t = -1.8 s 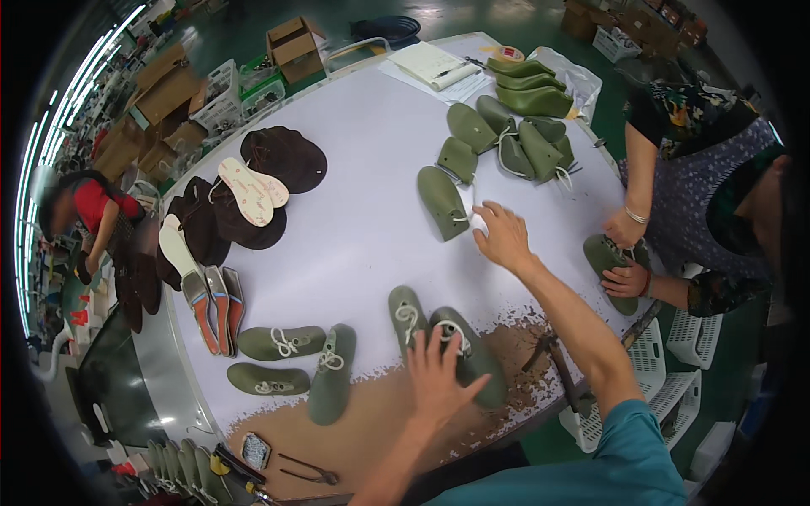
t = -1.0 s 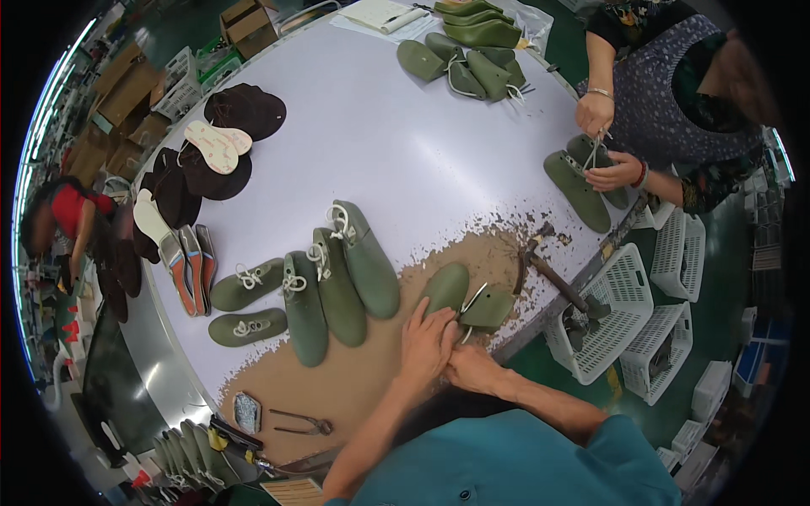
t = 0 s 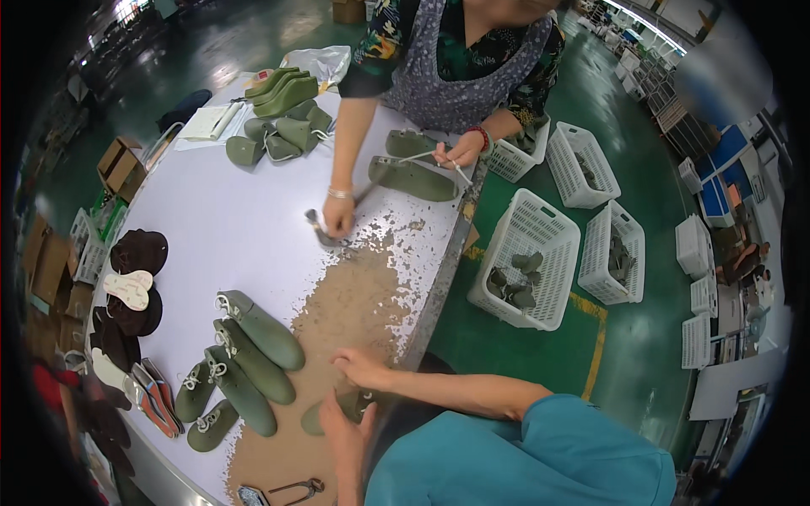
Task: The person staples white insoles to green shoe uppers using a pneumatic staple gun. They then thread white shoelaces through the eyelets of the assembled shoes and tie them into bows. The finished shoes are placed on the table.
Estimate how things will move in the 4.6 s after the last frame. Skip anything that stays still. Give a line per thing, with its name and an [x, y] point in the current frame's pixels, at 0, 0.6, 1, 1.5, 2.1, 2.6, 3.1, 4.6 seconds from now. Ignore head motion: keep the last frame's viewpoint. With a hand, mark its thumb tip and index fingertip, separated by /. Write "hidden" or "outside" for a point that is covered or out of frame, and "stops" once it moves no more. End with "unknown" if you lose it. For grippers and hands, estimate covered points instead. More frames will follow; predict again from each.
olive green shoe last with white cord: [332, 412] [330, 393] [346, 383] [350, 381] [350, 380] [352, 381] [352, 382] [362, 378]
left hand: [365, 404]/[339, 390] [374, 383]/[355, 366] [381, 371]/[358, 357] [378, 372]/[356, 361] [379, 370]/[356, 358] [385, 373]/[361, 356] [381, 375]/[359, 356] [367, 402]/[347, 374]
right hand: [336, 366]/[331, 362] [331, 370]/[321, 365] [369, 368]/[364, 364] [376, 361]/[379, 358] [367, 362]/[376, 356] [380, 368]/[379, 360] [358, 380]/[336, 362] [396, 357]/[367, 358]

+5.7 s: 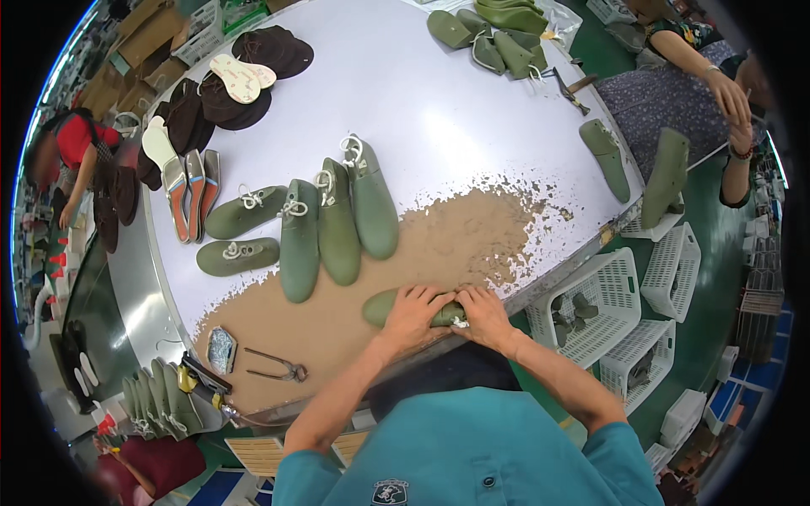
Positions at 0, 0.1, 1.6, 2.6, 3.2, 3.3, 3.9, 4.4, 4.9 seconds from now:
olive green shoe last with white cord: [415, 309] [418, 308] [396, 288] [393, 295] stops
hammer with wooden handle: hidden hidden hidden [425, 297] [506, 357] [522, 369] [568, 342] [537, 355] [510, 341]
left hand: [449, 331]/[453, 293] [451, 330]/[454, 295] [417, 321]/[404, 307] [452, 421]/[443, 422] [481, 384]/[472, 375] [489, 359]/[482, 347] [467, 339]/[459, 338] [473, 330]/[480, 336] [480, 328]/[480, 326]
right hand: [456, 327]/[459, 296] [457, 326]/[460, 295] [493, 315]/[484, 322] [443, 310]/[444, 296] [503, 367]/[506, 356] [529, 371]/[532, 360] [562, 358]/[567, 354] [537, 369]/[539, 353] [511, 348]/[511, 333]

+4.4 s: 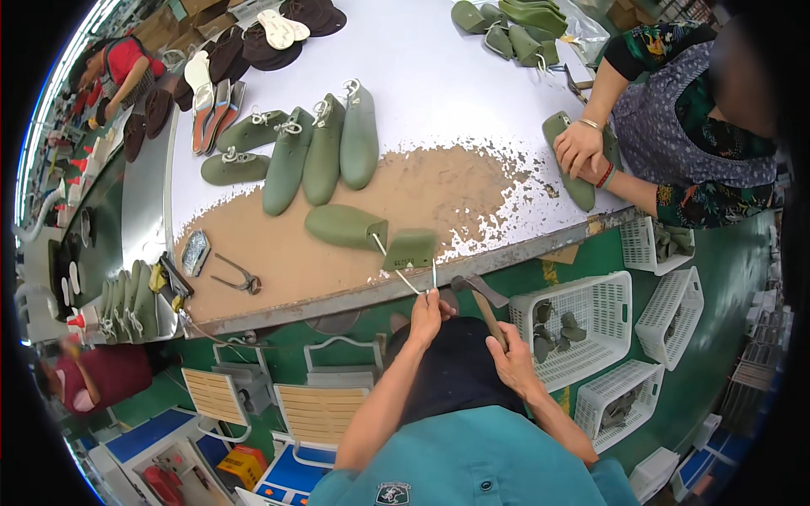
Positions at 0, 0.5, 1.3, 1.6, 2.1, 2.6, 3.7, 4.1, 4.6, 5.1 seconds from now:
hammer with wooden handle: [489, 316] [462, 294] [483, 295] [476, 294] [487, 296] [498, 304] [490, 219] stops
left hand: [434, 289]/[441, 301] [442, 291]/[444, 291] [440, 287]/[449, 298] [441, 286]/[450, 298] [442, 287]/[451, 298] [444, 288]/[450, 300] [440, 293]/[424, 267] [402, 238]/[392, 214] [404, 244]/[397, 218] [401, 245]/[396, 220]
right hand: [489, 340]/[496, 325] [465, 311]/[469, 296] [485, 319]/[490, 305] [481, 315]/[488, 309] [486, 316]/[497, 312] [490, 317]/[501, 315] [455, 248]/[445, 254] [429, 204]/[422, 220] [412, 220]/[415, 214] [402, 232]/[409, 228]

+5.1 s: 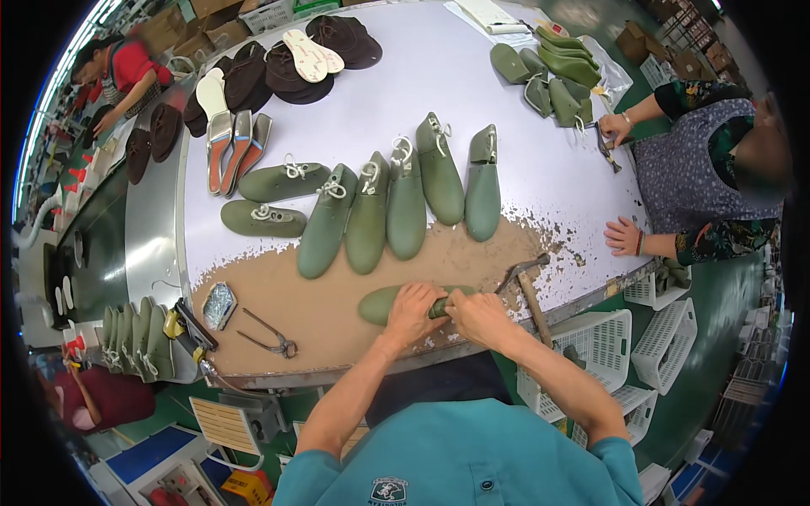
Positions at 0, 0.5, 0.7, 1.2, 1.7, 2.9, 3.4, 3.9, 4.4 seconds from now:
olive green shoe last with white cord: [415, 305] [416, 302] [415, 302] [417, 301] [411, 307] [451, 314] [453, 314] [452, 313] [416, 321]
olive green shoe last with white cord: [283, 181] [283, 181] [283, 181] [283, 181] [283, 181] [283, 181] [283, 181] [277, 183] [257, 221]
olive green shoe last with white cord: [263, 219] [263, 219] [263, 219] [263, 219] [263, 219] [263, 219] [263, 219] [263, 219] [232, 241]
hammer with wooden handle: [530, 299] [531, 289] [554, 295] [520, 316] [482, 324] [536, 292] stops
left hand: [445, 316]/[443, 293] [448, 310]/[441, 289] [447, 312]/[440, 289] [445, 311]/[439, 289] [443, 314]/[436, 292] [393, 290]/[386, 274] [312, 249]/[291, 236] [322, 174]/[305, 164] [290, 240]/[282, 238]
right hand: [451, 308]/[457, 303] [537, 314]/[545, 291] [541, 324]/[551, 298] [512, 343]/[526, 313] [494, 344]/[508, 315] [475, 341]/[477, 311] [477, 340]/[482, 309] [474, 340]/[481, 311] [445, 347]/[439, 317]

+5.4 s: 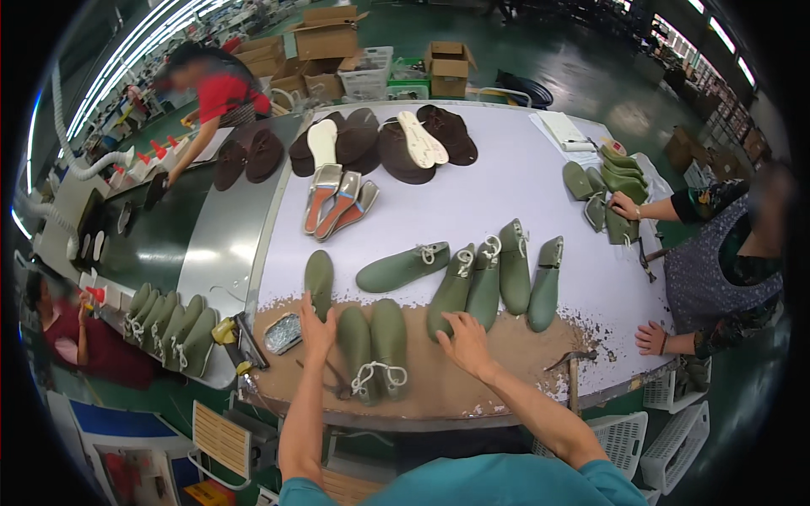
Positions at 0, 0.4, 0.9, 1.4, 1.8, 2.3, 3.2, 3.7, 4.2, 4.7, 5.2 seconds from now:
gray-green shoe last with white cord: [485, 287] [485, 285] [486, 290] [465, 271] [448, 286] [447, 301] [447, 301] [447, 301] [447, 301] [448, 312] [437, 338]
olive green shoe last with white cord: [452, 293] [452, 293] [448, 296] [439, 299] [477, 303] [483, 321] stops
gray-green shoe last with white cord: [402, 268] [406, 263] [397, 259] [397, 263] [380, 249] [431, 240] [458, 245] [453, 253] stops
olive green shoe last with white cord: [514, 267] [514, 267] [514, 267] [514, 267] [514, 267] [515, 259] [494, 246] stops
gray-green shoe last: [545, 286] [545, 286] [545, 286] [545, 286] [545, 286] [545, 286] [565, 280] [563, 291] [602, 284] [665, 320] [665, 320]
left hand: [332, 311]/[310, 293] [436, 268]/[415, 249] [411, 279]/[402, 281] [404, 280]/[402, 258] [382, 271]/[375, 244] [435, 261]/[429, 237] [469, 277]/[454, 250] [330, 347]/[311, 336] [401, 383]/[365, 363] [395, 376]/[368, 363] [393, 377]/[369, 362]
right hand: [440, 336]/[446, 315] [481, 291]/[501, 275] [477, 294]/[488, 273] [431, 296]/[439, 251] [457, 334]/[428, 314] [503, 251]/[507, 231] [560, 261]/[564, 244] [558, 289]/[557, 268] [600, 281]/[595, 257] [416, 342]/[424, 337] [412, 380]/[416, 371]

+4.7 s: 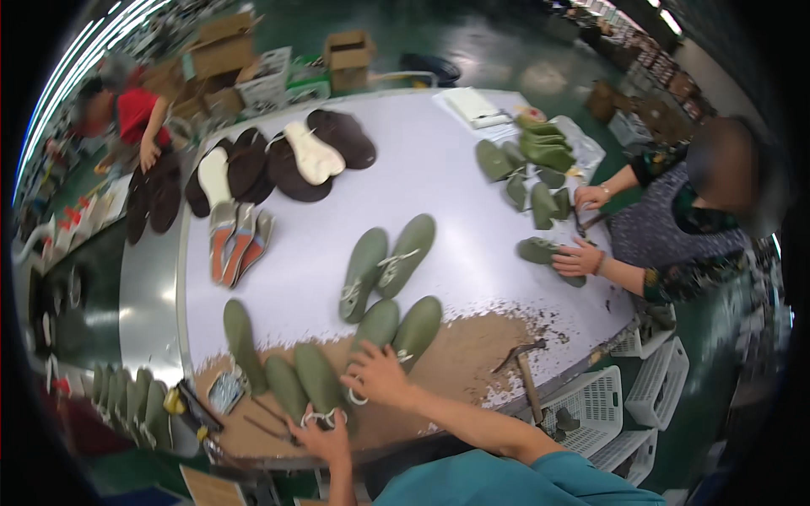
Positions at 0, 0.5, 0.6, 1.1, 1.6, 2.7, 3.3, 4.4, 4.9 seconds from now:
olive green shoe last with white cord: [320, 381] [323, 381] [327, 381] [333, 381] [323, 380] [336, 380] [340, 387] stops
gray-green shoe last with white cord: [373, 339] [370, 365] [370, 363] [369, 374] stops
olive green shoe last with white cord: [287, 388] [289, 386] [294, 384] [302, 380] [290, 377] [302, 381] [308, 391] stops
gray-green shoe last with white cord: [515, 157] [515, 157] [515, 157] [515, 157] [515, 157] [511, 311] [481, 375] [515, 371] [527, 395]
left hand: [338, 413]/[308, 405] [337, 414]/[308, 404] [341, 414]/[314, 402] [342, 415]/[310, 410] [331, 427]/[304, 423] [338, 423]/[311, 414] [454, 420]/[447, 398] [500, 381]/[494, 352] [502, 395]/[512, 370]
right hand: [348, 378]/[355, 370] [355, 416]/[356, 405] [360, 424]/[357, 412] [489, 318]/[482, 317] [494, 178]/[508, 175] [504, 309]/[513, 320] [476, 419]/[472, 406] [584, 379]/[566, 387] [608, 339]/[600, 350]

